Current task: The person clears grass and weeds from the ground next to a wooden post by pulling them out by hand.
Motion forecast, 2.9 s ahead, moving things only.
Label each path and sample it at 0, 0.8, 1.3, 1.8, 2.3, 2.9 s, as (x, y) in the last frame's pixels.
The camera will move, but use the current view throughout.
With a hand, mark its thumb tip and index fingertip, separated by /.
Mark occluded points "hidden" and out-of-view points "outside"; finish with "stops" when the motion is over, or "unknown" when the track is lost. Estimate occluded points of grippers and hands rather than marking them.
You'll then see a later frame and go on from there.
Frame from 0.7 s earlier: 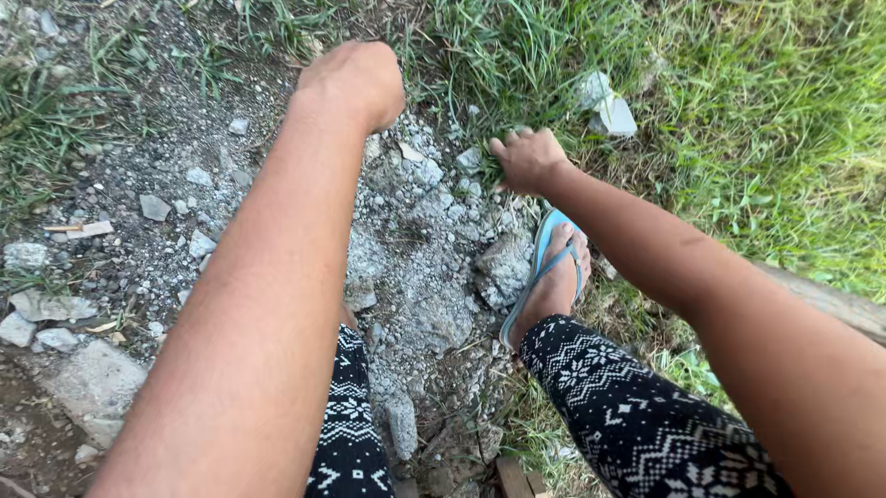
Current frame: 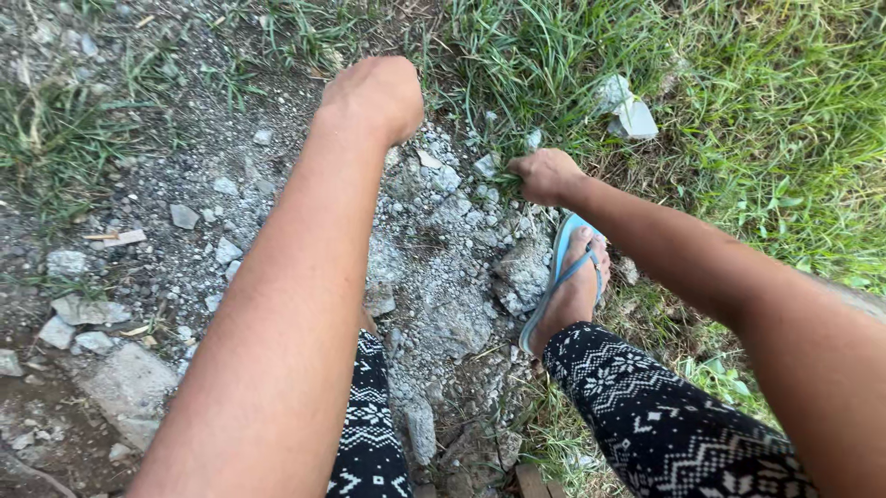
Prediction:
bunch of green grass: (505, 177) (520, 138) (509, 197) (522, 157) (514, 176) (467, 150)
left hand: (390, 109)/(395, 101) (380, 108)/(383, 103) (378, 109)/(383, 107) (385, 106)/(391, 104) (387, 105)/(396, 99) (463, 101)/(484, 78)
right hand: (534, 182)/(517, 176) (545, 144)/(556, 110) (536, 206)/(524, 216) (544, 164)/(553, 151) (538, 185)/(545, 181) (493, 174)/(500, 167)

